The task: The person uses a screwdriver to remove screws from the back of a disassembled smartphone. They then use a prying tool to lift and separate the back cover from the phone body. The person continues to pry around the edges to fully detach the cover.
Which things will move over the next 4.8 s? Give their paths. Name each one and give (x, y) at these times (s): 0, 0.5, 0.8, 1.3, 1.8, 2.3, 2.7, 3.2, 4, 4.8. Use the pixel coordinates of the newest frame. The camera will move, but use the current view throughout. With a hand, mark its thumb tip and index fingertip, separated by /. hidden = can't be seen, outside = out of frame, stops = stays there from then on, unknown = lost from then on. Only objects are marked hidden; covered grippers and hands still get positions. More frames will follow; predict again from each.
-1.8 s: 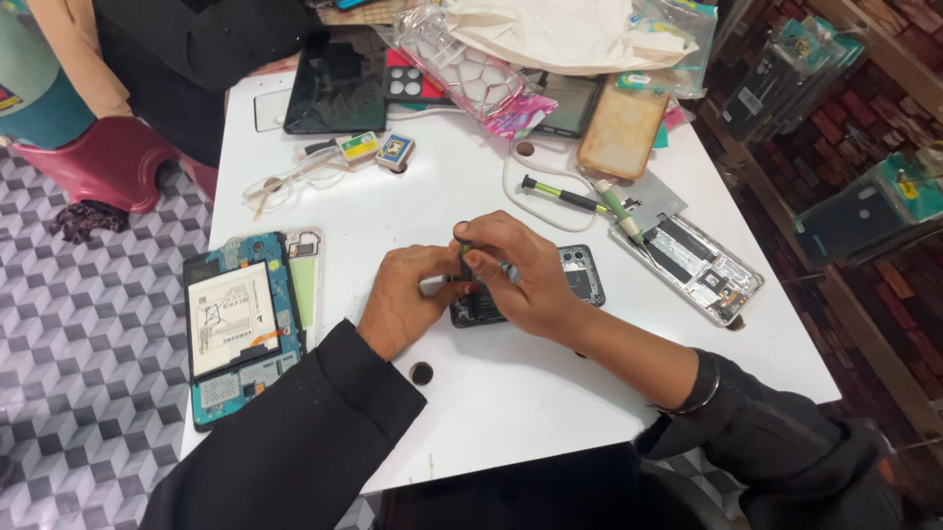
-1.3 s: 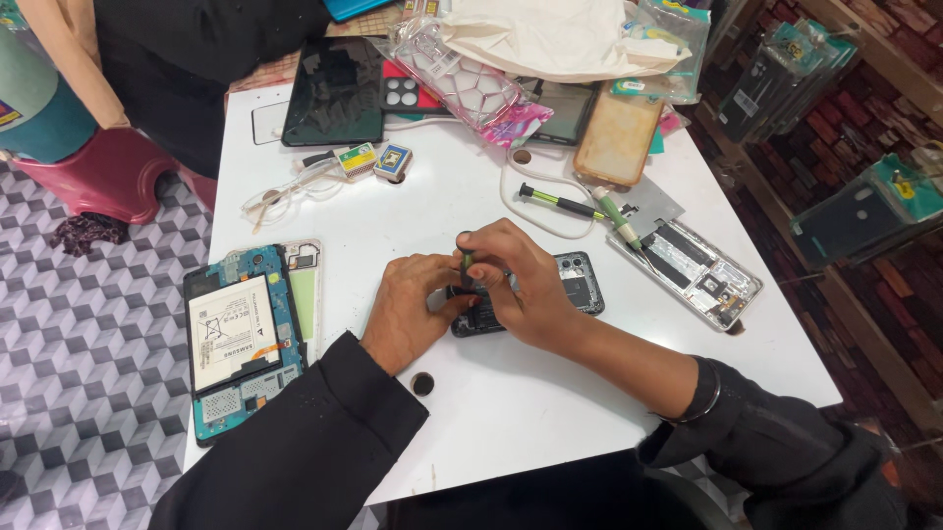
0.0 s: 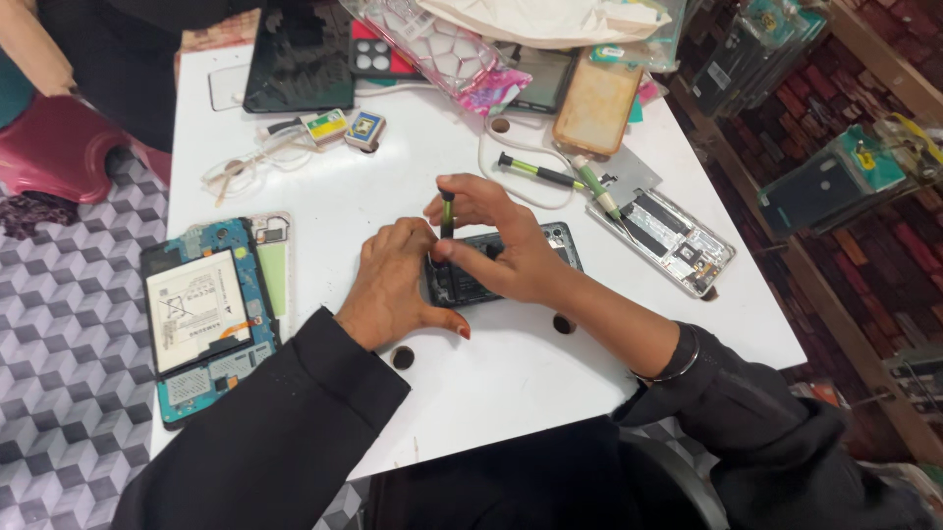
black and green precision screwdriver: (446, 225) (449, 223) (452, 218) (448, 221) (448, 222) (448, 224) (480, 201) (462, 223) stops
left hand: (469, 335)/(440, 248) (466, 339)/(440, 244) (467, 334)/(439, 254) (466, 334)/(436, 251) (466, 331)/(440, 259) (469, 328)/(440, 261) (464, 331)/(440, 273) (424, 318)/(419, 251) (438, 335)/(430, 256) (423, 331)/(403, 233)
right hand: (447, 248)/(447, 182) (454, 242)/(450, 176) (453, 241)/(456, 174) (451, 243)/(449, 177) (450, 243)/(451, 177) (450, 245)/(450, 179) (478, 221)/(507, 159) (449, 255)/(472, 170) (444, 252)/(471, 177) (447, 242)/(472, 167)

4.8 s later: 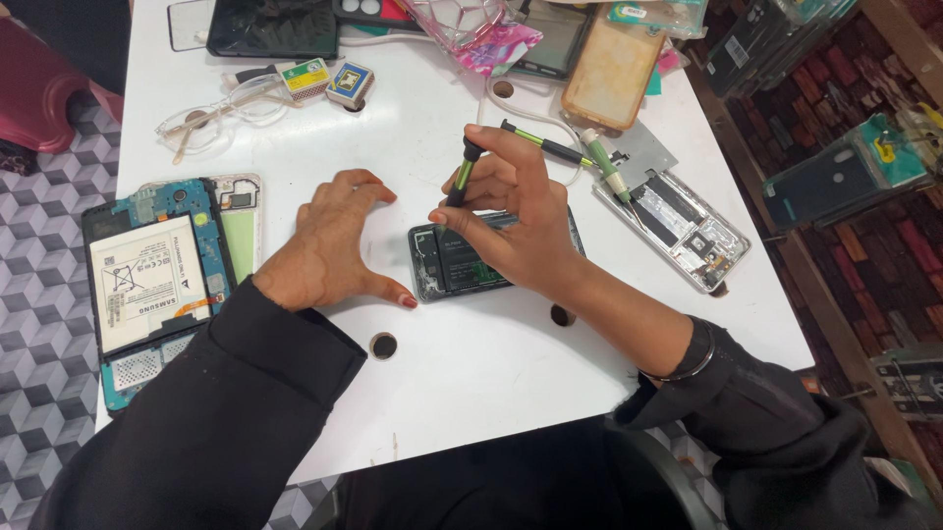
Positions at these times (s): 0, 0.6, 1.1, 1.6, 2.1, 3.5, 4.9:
left hand: (409, 308)/(391, 201) (418, 308)/(417, 218) (398, 223)/(391, 186) (395, 226)/(403, 202) (402, 240)/(411, 208) (439, 316)/(438, 248) (444, 312)/(437, 241)
right hand: (440, 214)/(474, 130) (435, 224)/(462, 142) (435, 225)/(463, 143) (434, 228)/(458, 146) (438, 229)/(457, 150) (432, 246)/(415, 235) (455, 210)/(467, 161)

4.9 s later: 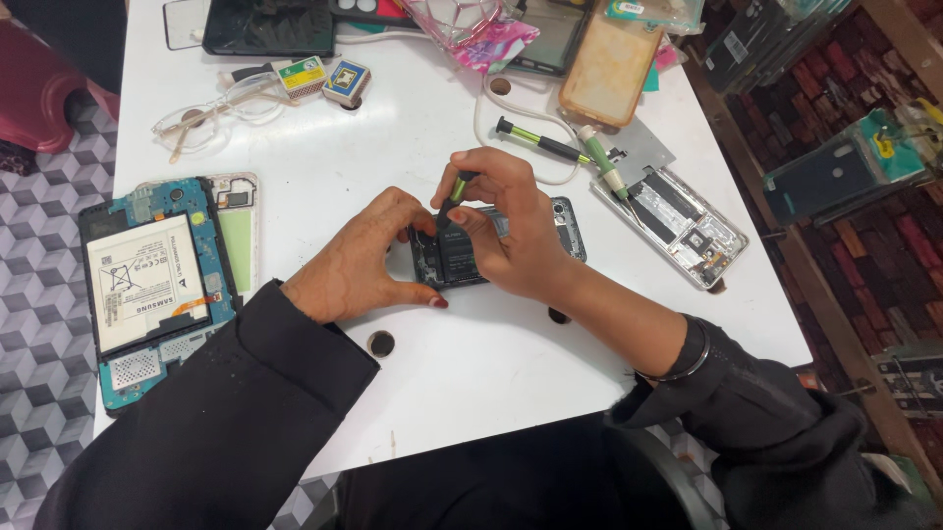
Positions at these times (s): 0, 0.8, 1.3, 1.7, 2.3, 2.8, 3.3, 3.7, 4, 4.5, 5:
left hand: (441, 310)/(433, 239) (412, 225)/(415, 213) (414, 234)/(422, 217) (415, 247)/(422, 222) (415, 250)/(421, 225) (409, 251)/(422, 221) (398, 241)/(421, 219) (401, 238)/(423, 219) (404, 244)/(426, 234) (434, 307)/(434, 191) (436, 299)/(432, 224)
right hand: (451, 208)/(462, 159) (456, 204)/(456, 166) (455, 204)/(458, 165) (455, 208)/(467, 166) (454, 212)/(463, 168) (454, 212)/(462, 167) (454, 213)/(465, 170) (455, 214)/(463, 174) (451, 212)/(455, 159) (443, 226)/(439, 150) (447, 227)/(458, 151)

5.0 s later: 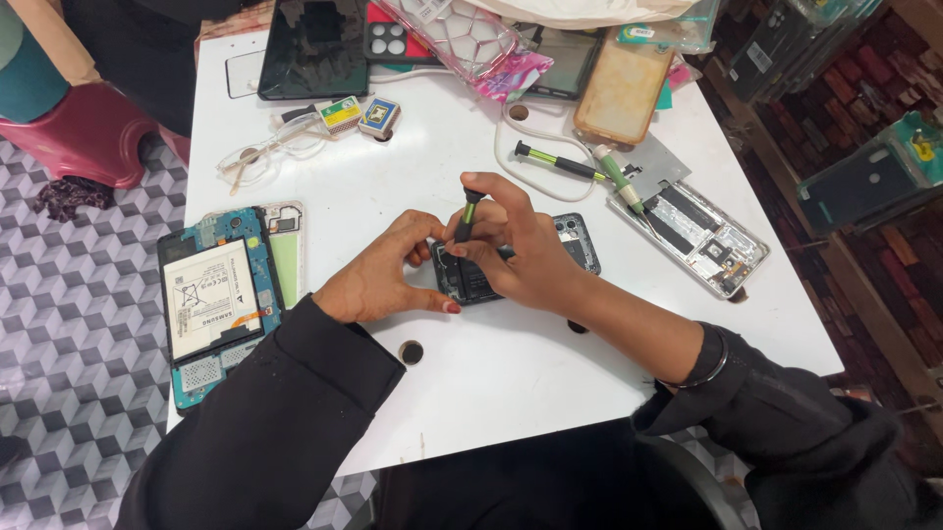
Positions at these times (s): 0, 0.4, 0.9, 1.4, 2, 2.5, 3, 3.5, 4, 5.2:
black and green precision screwdriver: (466, 222) (463, 226) (464, 227) (463, 230) (452, 239) (466, 220) (461, 222) (456, 229) (448, 237) (449, 241)
left hand: (458, 316)/(453, 247) (454, 311)/(452, 251) (454, 299)/(455, 250) (456, 293)/(458, 250) (462, 307)/(459, 254) (457, 332)/(455, 237) stops
right hand: (465, 248)/(470, 179) (461, 251)/(466, 180) (462, 251)/(465, 179) (464, 251)/(460, 182) (456, 264)/(443, 195) (457, 251)/(471, 167) (453, 254)/(463, 170) (454, 259)/(455, 178) (452, 262)/(442, 194) (455, 262)/(441, 198)

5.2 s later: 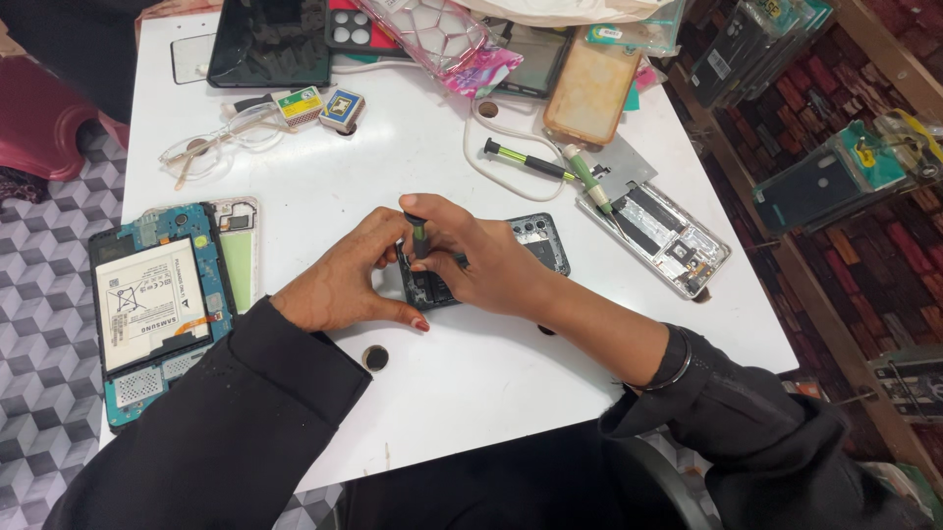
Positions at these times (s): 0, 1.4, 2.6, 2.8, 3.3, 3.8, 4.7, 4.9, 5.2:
black and green precision screwdriver: (418, 240) (500, 133) (528, 209) (560, 248) (575, 294) (523, 222) (457, 300) (447, 300) (393, 241)
dark smartphone with exposed battery: (483, 262) (442, 189) (380, 154) (371, 150) (366, 146) (334, 116) (298, 94) (303, 101) (242, 76)
left hand: (424, 332)/(427, 255) (372, 243)/(421, 208) (346, 192)/(329, 188) (337, 189)/(324, 187) (339, 189)/(327, 186) (309, 167)/(309, 169) (262, 150)/(268, 144) (270, 152)/(273, 148) (224, 135)/(228, 132)
right hand: (424, 261)/(410, 195) (478, 173)/(532, 79) (509, 240)/(509, 235) (548, 276)/(541, 263) (562, 319)/(559, 305) (519, 239)/(514, 214) (469, 294)/(451, 290) (467, 295)/(447, 283) (408, 237)/(394, 235)

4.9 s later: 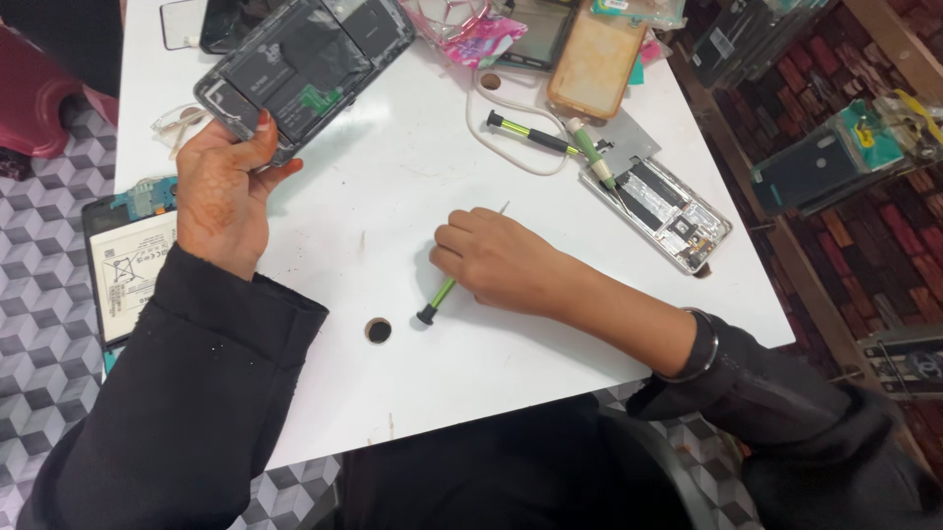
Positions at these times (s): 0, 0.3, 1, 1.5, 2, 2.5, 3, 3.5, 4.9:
black and green precision screwdriver: (452, 278) (397, 218) (325, 175) (306, 148) (327, 122) (546, 117) (512, 164) (542, 128) (452, 205)
dark smartphone with exposed battery: (305, 66) (242, 37) (214, 27) (185, 22) (186, 22) (404, 163) (431, 231) (432, 255) (429, 253)
left hand: (270, 121)/(274, 116) (222, 100)/(227, 98) (201, 92)/(205, 88) (178, 90)/(181, 86) (179, 88)/(183, 90) (345, 185)/(351, 182) (389, 222)/(369, 211) (341, 178)/(319, 187) (282, 173)/(301, 139)
right hand: (472, 274)/(452, 261) (412, 214)/(398, 212) (340, 179)/(334, 171) (318, 154)/(318, 151) (327, 132)/(327, 121) (512, 114)/(521, 127) (490, 170)/(507, 177) (537, 94)/(511, 148) (454, 309)/(441, 233)

